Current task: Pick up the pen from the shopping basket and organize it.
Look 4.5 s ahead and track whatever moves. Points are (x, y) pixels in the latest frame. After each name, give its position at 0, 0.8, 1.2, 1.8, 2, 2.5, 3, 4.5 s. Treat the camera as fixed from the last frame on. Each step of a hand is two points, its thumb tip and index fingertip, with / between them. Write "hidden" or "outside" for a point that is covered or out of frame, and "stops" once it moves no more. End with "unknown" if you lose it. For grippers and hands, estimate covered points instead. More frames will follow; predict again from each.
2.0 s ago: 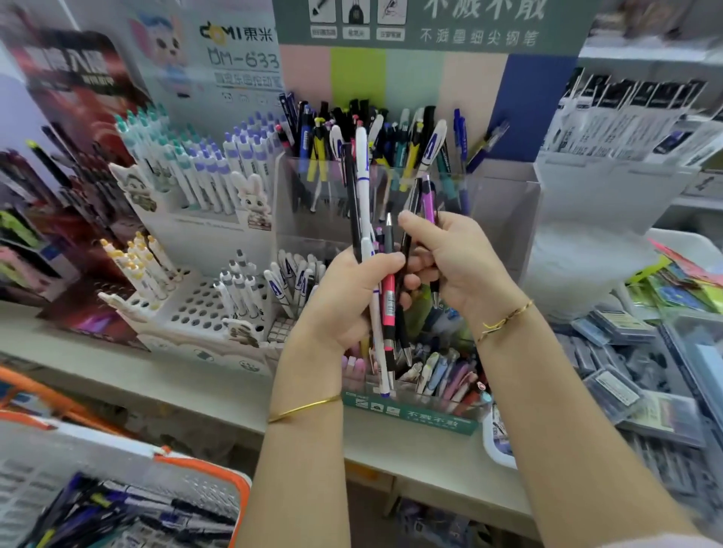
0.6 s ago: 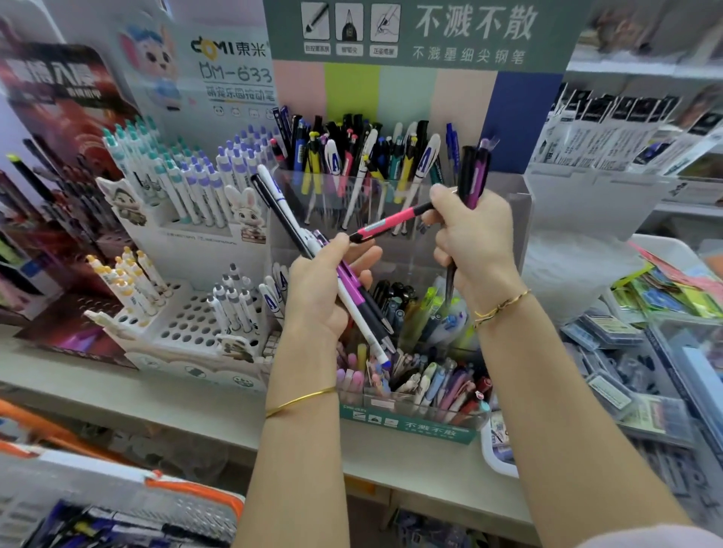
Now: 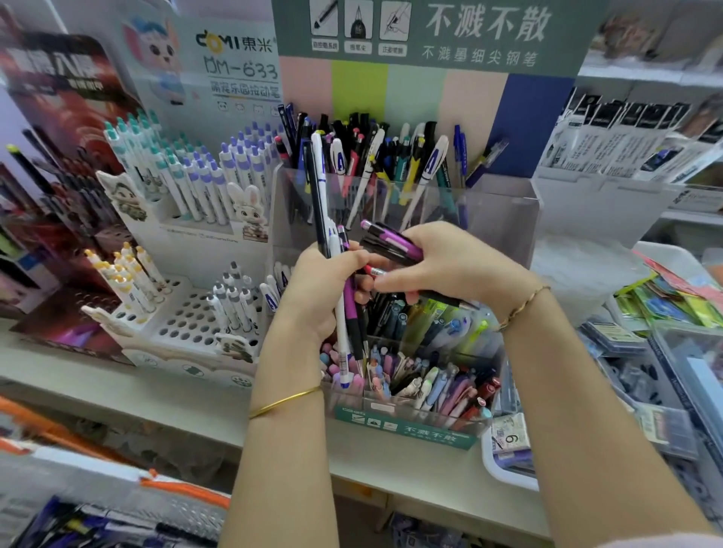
pink-red and black pen: (378, 272) (400, 196) (461, 154) (430, 227) (412, 246) (390, 260) (357, 259) (401, 241)
purple and black pen: (350, 299) (359, 319) (357, 331) (333, 277) (321, 268) (319, 261) hidden hidden
white pen with blue clip: (333, 254) (356, 293) (354, 314) (330, 286) (315, 275) (304, 266) (321, 259) (335, 260)
slim black pen: (317, 215) (370, 213) (417, 209) hidden hidden hidden hidden hidden
left hand: (365, 257)/(366, 246) (396, 274)/(397, 268) (396, 285)/(393, 285) (316, 228)/(318, 242) (286, 223)/(297, 239) (280, 221)/(290, 238) (305, 206)/(332, 230) (313, 213)/(336, 216)
right hand: (368, 281)/(392, 279) (356, 190)/(384, 205) (429, 174)/(432, 180) (406, 240)/(418, 230) (372, 253)/(395, 261) (365, 280)/(377, 278) (343, 277)/(352, 267) (375, 258)/(378, 272)

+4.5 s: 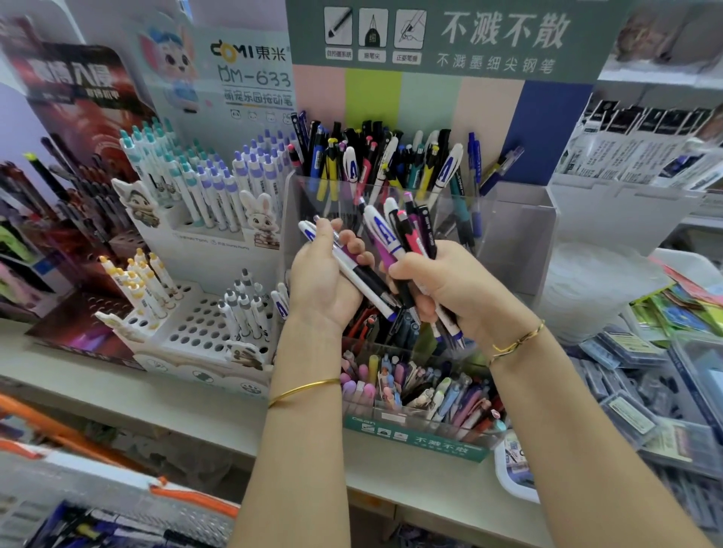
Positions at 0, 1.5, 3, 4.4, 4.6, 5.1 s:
pink-red and black pen: (416, 251) (446, 235) (472, 204) (450, 225) (451, 224) (472, 231)
white pen with blue clip: (398, 232) (439, 217) hidden (460, 206) (464, 206) (483, 200)
white pen with blue clip: (411, 271) (433, 249) (463, 221) (430, 221) (434, 222) (443, 222)
white pen with blue clip: (348, 269) (408, 268) (459, 237) (423, 232) (425, 232) (434, 232)
slim black pen: hidden hidden (495, 194) (487, 168) (495, 167) (495, 167)
left hand: (327, 221)/(349, 224) (397, 208)/(424, 203) (469, 181)/(495, 182) (444, 183)/(444, 193) (447, 184)/(449, 195) (455, 187)/(465, 192)
right hand: (390, 268)/(392, 282) (394, 260)/(399, 250) (469, 203)/(457, 220) (465, 172)/(498, 164) (486, 165)/(497, 170) (459, 224)/(479, 225)

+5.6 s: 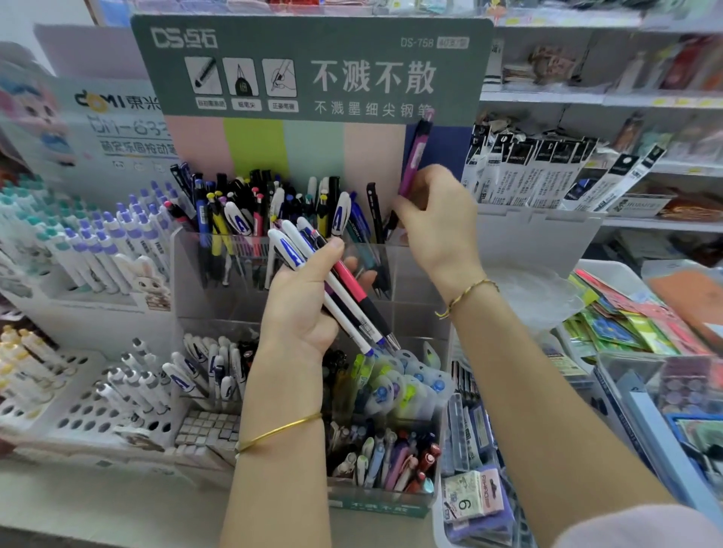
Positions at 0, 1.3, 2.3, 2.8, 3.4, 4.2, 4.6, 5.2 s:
pink-red and black pen: (354, 287) (357, 303) (363, 297) (369, 306) (395, 207) (372, 230) stops
purple and black pen: (410, 172) (389, 211) hidden hidden hidden hidden hidden hidden
purple and black pen: hidden hidden hidden hidden hidden (320, 241) (333, 233) (320, 249)
white pen with blue clip: (337, 269) (406, 185) (364, 235) stops
white pen with blue clip: (329, 282) (335, 294) (340, 295) (342, 296) (335, 302) (345, 299) (351, 295) (339, 305)
white pen with blue clip: (321, 293) (321, 298) (326, 301) (329, 301) (324, 304) (323, 301) (332, 300) (321, 309)
slim black pen: hidden hidden hidden hidden (358, 320) (355, 293) (363, 266) (415, 175)
left hand: (343, 242)/(342, 245) (350, 253)/(345, 257) (353, 247)/(352, 252) (364, 245)/(376, 250) (346, 261)/(350, 264) (348, 257)/(343, 249) (362, 254)/(361, 241) (348, 269)/(338, 256)
right hand: (397, 195)/(399, 191) (414, 147)/(429, 152) (388, 201)/(394, 205) (350, 234)/(351, 251) (409, 148)/(415, 159) (371, 197)/(389, 184) (364, 216)/(365, 242) (429, 139)/(448, 121)

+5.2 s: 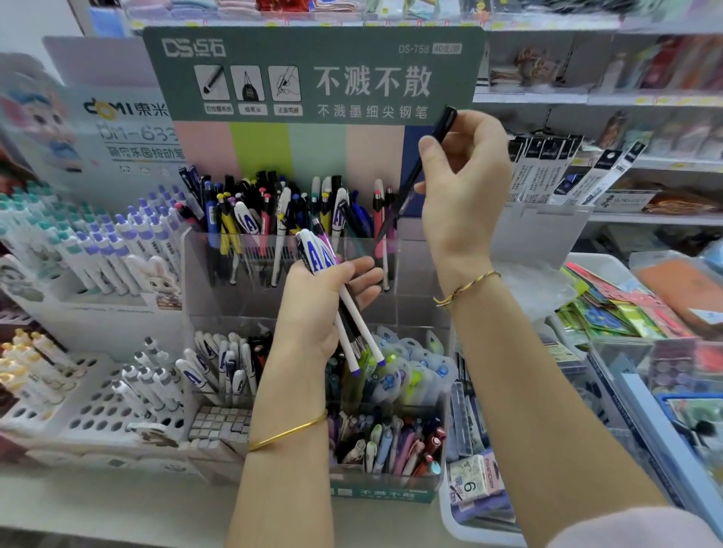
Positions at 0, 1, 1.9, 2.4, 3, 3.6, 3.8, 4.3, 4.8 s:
purple and black pen: (327, 245) (342, 239) (392, 189) (374, 227) (377, 223) hidden hidden hidden hidden
purple and black pen: hidden hidden hidden hidden (336, 279) (326, 279) (326, 277) (333, 283) (387, 229)
white pen with blue clip: (347, 297) (348, 290) (349, 286) (352, 281) (352, 271) (371, 188) (362, 203) (360, 218) (360, 218)
white pen with blue clip: (330, 302) (330, 296) (332, 295) (333, 292) (324, 288) (313, 288) (314, 288) (321, 289) (334, 296)
slim black pen: (416, 172) (389, 219) (390, 212) stops
left hand: (353, 263)/(344, 251) (355, 253)/(349, 243) (352, 250)/(350, 250) (355, 246)/(353, 245) (324, 237)/(342, 243) (313, 239)/(334, 240) (316, 237)/(335, 238) (328, 238)/(346, 241) (356, 249)/(376, 255)
right hand: (428, 138)/(445, 121) (384, 204)/(401, 204) (395, 166)/(393, 168) (371, 223)/(386, 207) (339, 266)/(348, 270) (369, 195)/(372, 189) (357, 195)/(377, 194) (371, 179)/(358, 171) (405, 162)/(396, 185)

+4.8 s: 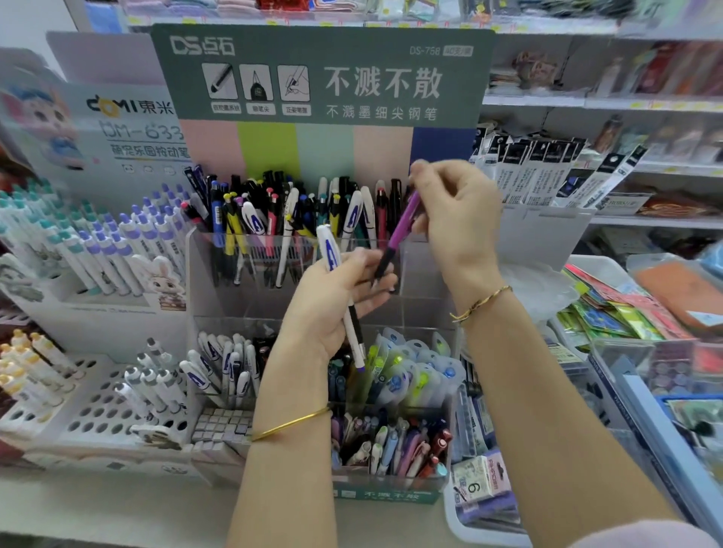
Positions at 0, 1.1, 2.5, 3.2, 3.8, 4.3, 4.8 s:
purple and black pen: (400, 230) (387, 244) (387, 244) (387, 244) hidden hidden hidden
white pen with blue clip: (342, 297) (357, 285) (356, 261) (378, 202) (363, 231) (363, 231) hidden
left hand: (364, 250)/(385, 256) (362, 263)/(369, 248) (371, 250)/(359, 237) (343, 258)/(335, 237) (342, 260)/(338, 239) (339, 279)/(334, 256) outside
right hand: (416, 164)/(407, 187) (411, 161)/(422, 166) (367, 192)/(367, 197) (388, 174)/(401, 146) (397, 200)/(389, 181) (405, 218)/(375, 181) (57, 542)/(13, 542)

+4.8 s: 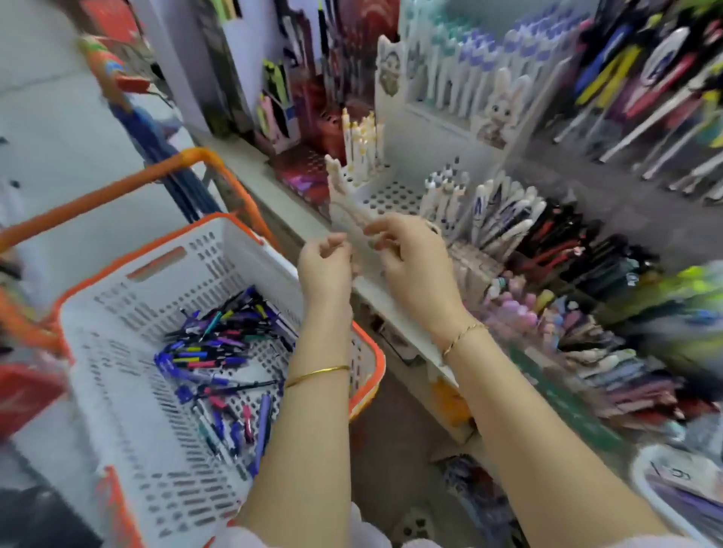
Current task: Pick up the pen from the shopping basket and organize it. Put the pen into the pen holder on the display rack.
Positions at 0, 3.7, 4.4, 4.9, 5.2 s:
bunch of blue, black and colored pens: hidden (208, 350) (336, 237) (687, 264) (722, 260)
left hand: (342, 252)/(345, 241) (203, 345)/(209, 349) (359, 215)/(367, 211) outside outside
right hand: (386, 244)/(365, 229) (260, 329)/(252, 327) (391, 225)/(381, 211) outside outside

